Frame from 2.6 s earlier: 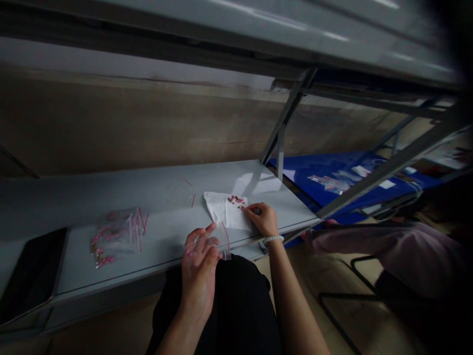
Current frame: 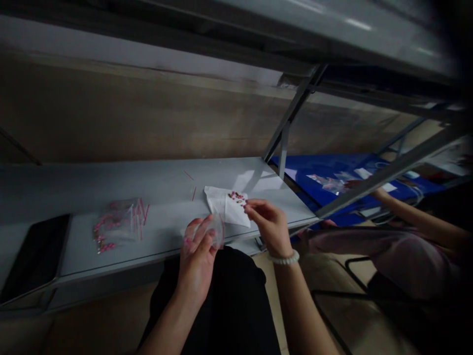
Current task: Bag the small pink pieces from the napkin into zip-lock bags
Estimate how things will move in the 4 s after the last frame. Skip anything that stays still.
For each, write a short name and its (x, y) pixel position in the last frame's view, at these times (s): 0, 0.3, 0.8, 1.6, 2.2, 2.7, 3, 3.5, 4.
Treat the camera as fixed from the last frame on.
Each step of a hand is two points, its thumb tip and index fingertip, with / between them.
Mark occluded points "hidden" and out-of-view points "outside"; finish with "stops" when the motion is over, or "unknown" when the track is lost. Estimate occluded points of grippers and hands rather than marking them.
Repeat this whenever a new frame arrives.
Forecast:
clear zip-lock bag with red seal: (205, 234) (205, 240) (200, 239) (202, 235) (200, 238) (202, 237) (203, 239) (202, 238) (200, 242)
small pink piece: (245, 207) (226, 227) hidden hidden hidden hidden hidden hidden hidden
small pink piece: hidden hidden hidden (242, 205) (217, 231) hidden hidden hidden hidden
small pink piece: hidden hidden hidden hidden hidden hidden (240, 200) (235, 208) (216, 236)
right hand: (247, 207)/(246, 201) (226, 228)/(227, 227) (224, 228)/(218, 224) (245, 204)/(244, 203) (217, 233)/(214, 228) (257, 200)/(256, 198) (243, 200)/(241, 198) (235, 209)/(234, 208) (218, 233)/(218, 231)

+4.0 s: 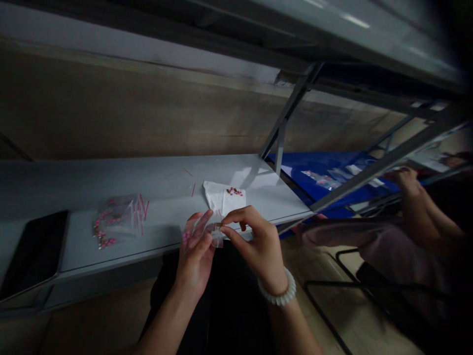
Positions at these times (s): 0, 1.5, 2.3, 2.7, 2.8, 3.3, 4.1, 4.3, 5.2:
clear zip-lock bag with red seal: (203, 235) (195, 220) (193, 230) (188, 238) (188, 239) (185, 236) (183, 243) (185, 238) (176, 252)
left hand: (208, 231)/(199, 214) (172, 235)/(177, 218) (180, 230)/(179, 219) (173, 230)/(173, 230) (173, 231)/(172, 231) (182, 236)/(186, 215) (173, 232)/(177, 239) (166, 231)/(171, 237) (150, 247)/(164, 252)
right hand: (221, 225)/(222, 224) (210, 210)/(213, 212) (204, 223)/(208, 225) (204, 231)/(206, 231) (203, 230)/(207, 232) (205, 230)/(205, 235) (196, 235)/(195, 239) (200, 230)/(199, 235) (187, 245)/(188, 253)

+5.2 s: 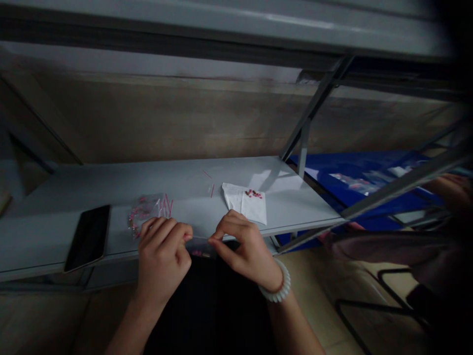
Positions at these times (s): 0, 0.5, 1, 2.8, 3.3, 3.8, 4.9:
clear zip-lock bag with red seal: (200, 247) (202, 240) (182, 267) (146, 210) (152, 216) (152, 216) hidden
clear zip-lock bag with red seal: (202, 190) (202, 190) (202, 190) (202, 190) (202, 190) (202, 190) (205, 229)
left hand: (179, 238)/(191, 244) (175, 230)/(180, 224) (183, 250)/(182, 259) (128, 211)/(132, 203) (171, 258)/(175, 247) (180, 279)/(189, 245) (200, 245)/(207, 236)
right hand: (212, 240)/(213, 247) (218, 235)/(219, 243) (190, 253)/(196, 264) (268, 285)/(258, 283) unknown

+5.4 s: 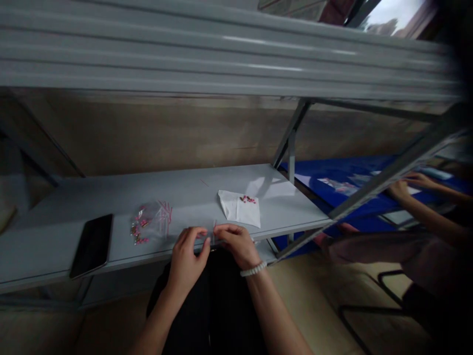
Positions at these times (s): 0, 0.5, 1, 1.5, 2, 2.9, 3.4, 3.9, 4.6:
clear zip-lock bag with red seal: (205, 236) (210, 241) (210, 245) (208, 239) (209, 243) (209, 249) (208, 250) (212, 249) (216, 250)
left hand: (207, 241)/(209, 234) (210, 243)/(213, 243) (209, 245)/(209, 256) (208, 242)/(209, 252) (204, 242)/(208, 252) (216, 253)/(216, 229) (215, 254)/(217, 229) (218, 252)/(222, 232) (226, 256)/(228, 236)
right hand: (215, 230)/(214, 231) (213, 239)/(215, 241) (213, 242)/(218, 247) (212, 242)/(212, 245) (216, 240)/(220, 246) (218, 244)/(219, 245) (213, 251)/(208, 250) (221, 247)/(208, 251) (225, 252)/(217, 252)

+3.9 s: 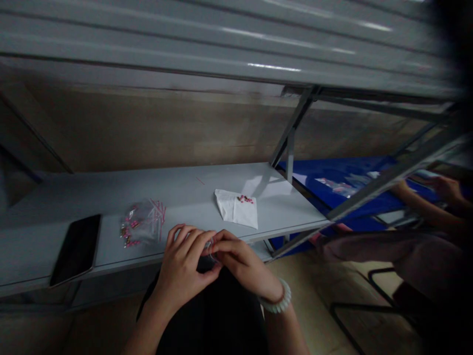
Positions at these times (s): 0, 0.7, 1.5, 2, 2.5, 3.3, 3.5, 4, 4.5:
clear zip-lock bag with red seal: (207, 252) (211, 253) (217, 244) stops
small pink piece: hidden hidden hidden (253, 202) (225, 231) hidden hidden hidden hidden
small pink piece: hidden hidden hidden hidden hidden (242, 200) (242, 200) (225, 232) hidden
left hand: (213, 256)/(217, 235) (221, 260)/(224, 239) (228, 251)/(227, 228) (228, 250)/(228, 229) (227, 249)/(222, 224) stops
right hand: (217, 251)/(202, 256) (220, 257)/(212, 256) (260, 205)/(258, 204) (256, 202)/(255, 202) (227, 232)/(224, 229) (245, 200)/(244, 200) (243, 200)/(243, 200) (226, 234)/(225, 230) (237, 215)/(233, 211)

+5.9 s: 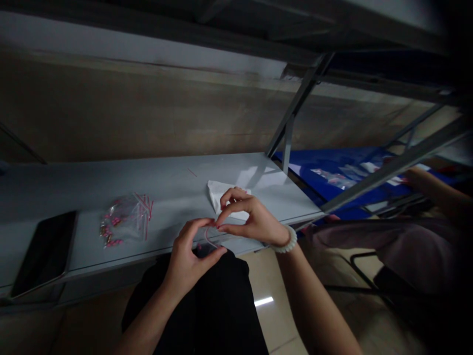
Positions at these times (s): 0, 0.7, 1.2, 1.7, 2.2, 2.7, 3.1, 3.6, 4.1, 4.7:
small pink piece: hidden hidden (240, 185) (235, 184) (210, 234) hidden hidden hidden hidden hidden
small pink piece: hidden hidden hidden hidden hidden (238, 188) (236, 188) (215, 230) hidden hidden
right hand: (219, 227)/(217, 223) (227, 216)/(221, 212) (241, 185)/(240, 184) (235, 183)/(235, 183) (213, 241)/(210, 234) (240, 187)/(238, 185) (237, 187)/(236, 186) (217, 234)/(215, 230) (230, 205)/(222, 202) (234, 190)/(233, 191)

